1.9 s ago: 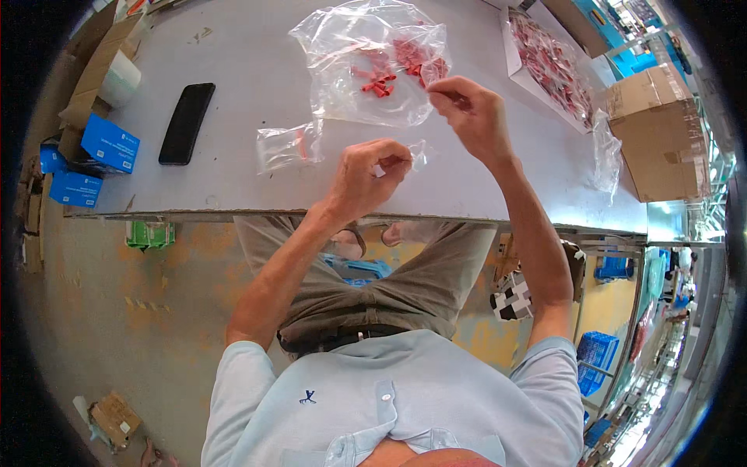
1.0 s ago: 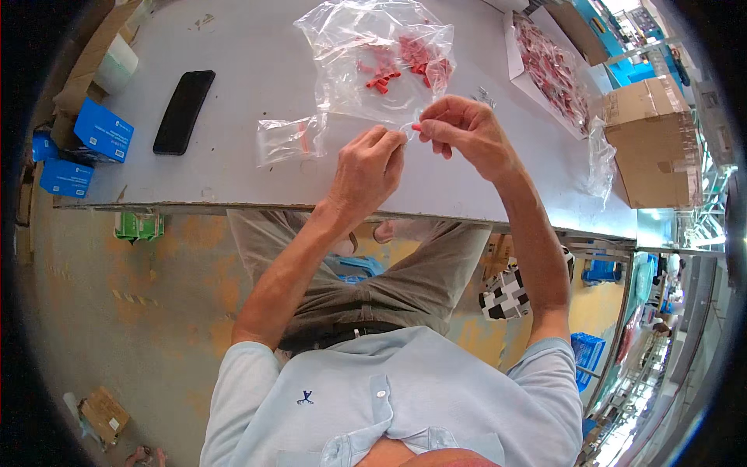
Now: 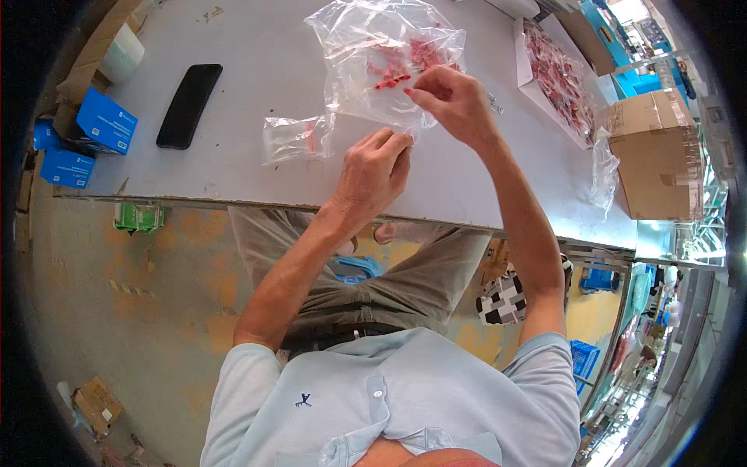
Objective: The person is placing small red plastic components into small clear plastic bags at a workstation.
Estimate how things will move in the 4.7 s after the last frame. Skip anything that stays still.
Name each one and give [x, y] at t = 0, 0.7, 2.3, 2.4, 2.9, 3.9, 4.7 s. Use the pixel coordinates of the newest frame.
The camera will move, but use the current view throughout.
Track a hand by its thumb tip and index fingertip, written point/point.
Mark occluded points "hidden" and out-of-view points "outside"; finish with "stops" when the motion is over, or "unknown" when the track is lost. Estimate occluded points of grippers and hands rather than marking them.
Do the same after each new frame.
small clear zip bag: [413, 135] [428, 147] [405, 176] [409, 175] [408, 175] [411, 186] [467, 159]
left hand: [407, 149]/[410, 143] [414, 157]/[418, 151] [402, 162]/[402, 160] [402, 159]/[401, 158] [397, 159]/[394, 157] [410, 179]/[410, 171] [413, 169]/[412, 162]
right hand: [416, 95]/[419, 91] [444, 140]/[441, 131] [422, 174]/[418, 168] [426, 175]/[424, 170] [426, 174]/[425, 172] [426, 181]/[424, 180] [487, 157]/[480, 152]

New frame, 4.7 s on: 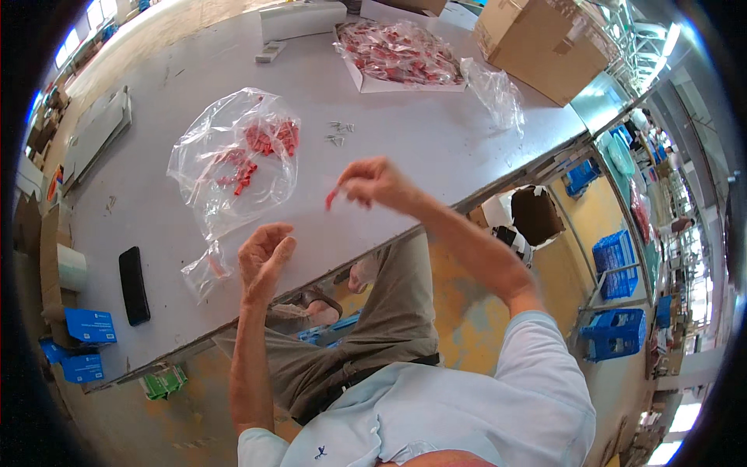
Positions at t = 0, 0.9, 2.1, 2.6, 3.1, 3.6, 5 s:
stack of empty clear zip bags: [205, 272] [205, 272] [221, 270] [262, 253] [262, 256] [265, 254] [241, 261]
left hand: [293, 241]/[291, 235] [283, 284]/[278, 283] [228, 289]/[224, 285] [263, 277]/[263, 270] [264, 274]/[262, 268] [266, 273]/[263, 266] [302, 228]/[303, 230]
right hand: [346, 185]/[340, 184] [664, 371]/[657, 351] [302, 275]/[290, 277] [282, 247]/[275, 242] [271, 250]/[274, 245] [277, 248]/[277, 246] [331, 227]/[320, 217]

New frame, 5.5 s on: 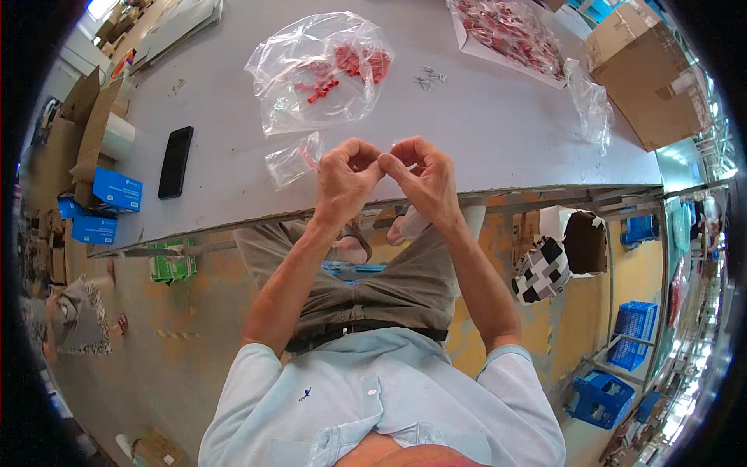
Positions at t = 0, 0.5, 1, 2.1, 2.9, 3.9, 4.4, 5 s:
small clear zip bag: [383, 161] [382, 150] [386, 163] [385, 166] [403, 163] [367, 163] [388, 162] [404, 161]
left hand: [384, 160]/[378, 159] [385, 164]/[383, 163] [385, 165]/[380, 161] [379, 168]/[379, 164] [394, 167]/[394, 165] [363, 163]/[362, 161] [384, 162]/[381, 159] [389, 161]/[386, 166]
right hand: [385, 158]/[390, 156] [393, 159]/[385, 158] [395, 158]/[389, 159] [394, 162]/[386, 163] [409, 157]/[408, 158] [377, 162]/[374, 157] [395, 162]/[395, 160] [419, 165]/[418, 166]

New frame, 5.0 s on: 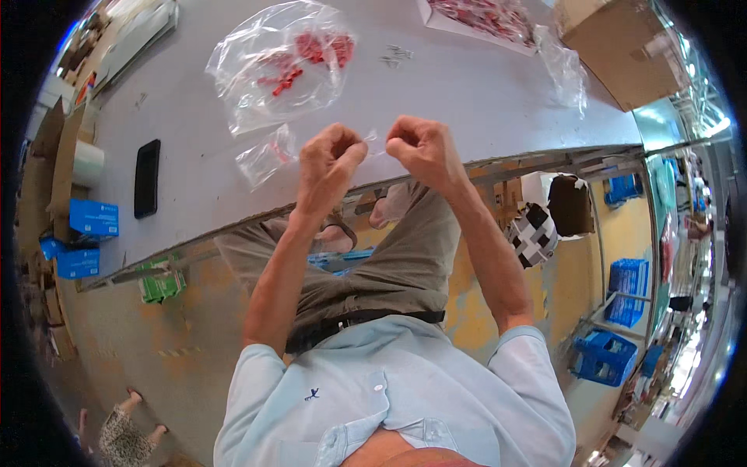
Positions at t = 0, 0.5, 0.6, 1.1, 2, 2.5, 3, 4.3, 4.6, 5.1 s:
small clear zip bag: [373, 142] [373, 140] [369, 138] [365, 126] [361, 105] [358, 104] [357, 104] [361, 110] [359, 109] [352, 107]
left hand: [358, 144]/[356, 149] [364, 152]/[369, 142] [361, 151]/[368, 141] [357, 135]/[356, 128] [352, 123]/[352, 114] stops
right hand: [389, 144]/[389, 145] [379, 138]/[383, 141] [377, 136]/[382, 139] [375, 123]/[377, 124] [384, 65]/[386, 61] [386, 69]/[388, 68] [386, 60]/[388, 63] [397, 75]/[393, 73] [395, 72]/[400, 70] [391, 81]/[394, 80]

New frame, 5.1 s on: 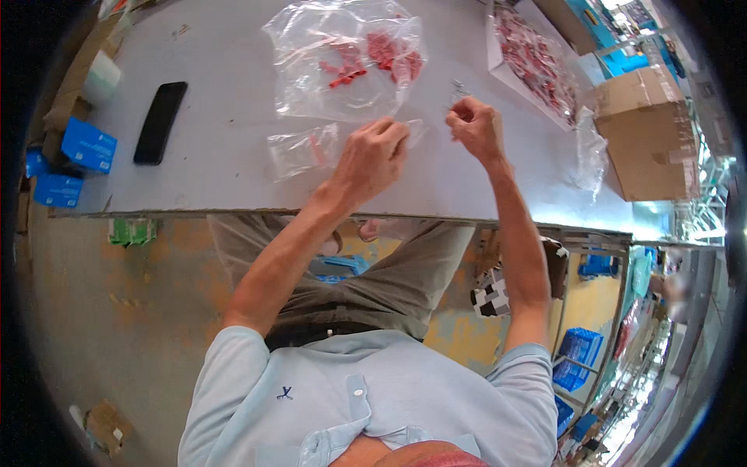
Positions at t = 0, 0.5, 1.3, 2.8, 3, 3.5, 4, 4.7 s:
small red plastic component: hidden hidden hidden hidden hidden [344, 78] [419, 122] hidden
right hand: [451, 118]/[452, 117] [425, 133]/[428, 131] [359, 88]/[350, 79] [426, 100]/[424, 93] [371, 88]/[369, 81] [351, 78]/[353, 77] [425, 120]/[427, 117] [428, 140]/[432, 134]

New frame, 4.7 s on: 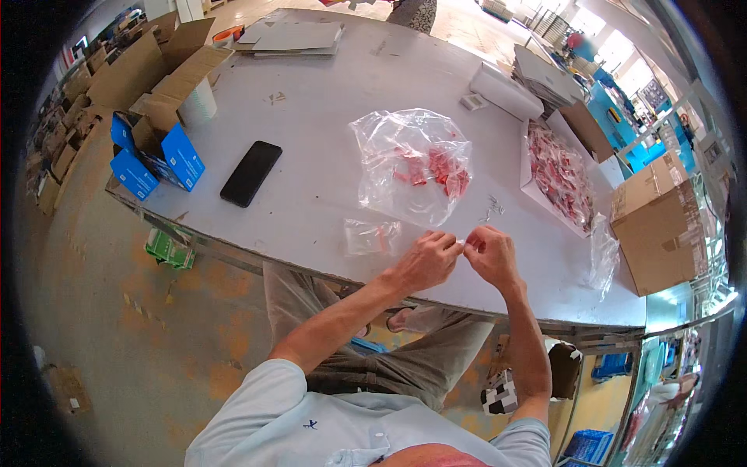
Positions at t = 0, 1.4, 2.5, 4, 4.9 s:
small clear zip bag: [461, 244] [454, 256] [445, 251] [455, 264] [462, 261]
right hand: [468, 246]/[471, 241] [466, 252]/[462, 251] [458, 249]/[456, 246] [461, 262]/[459, 264] [468, 254]/[466, 257]

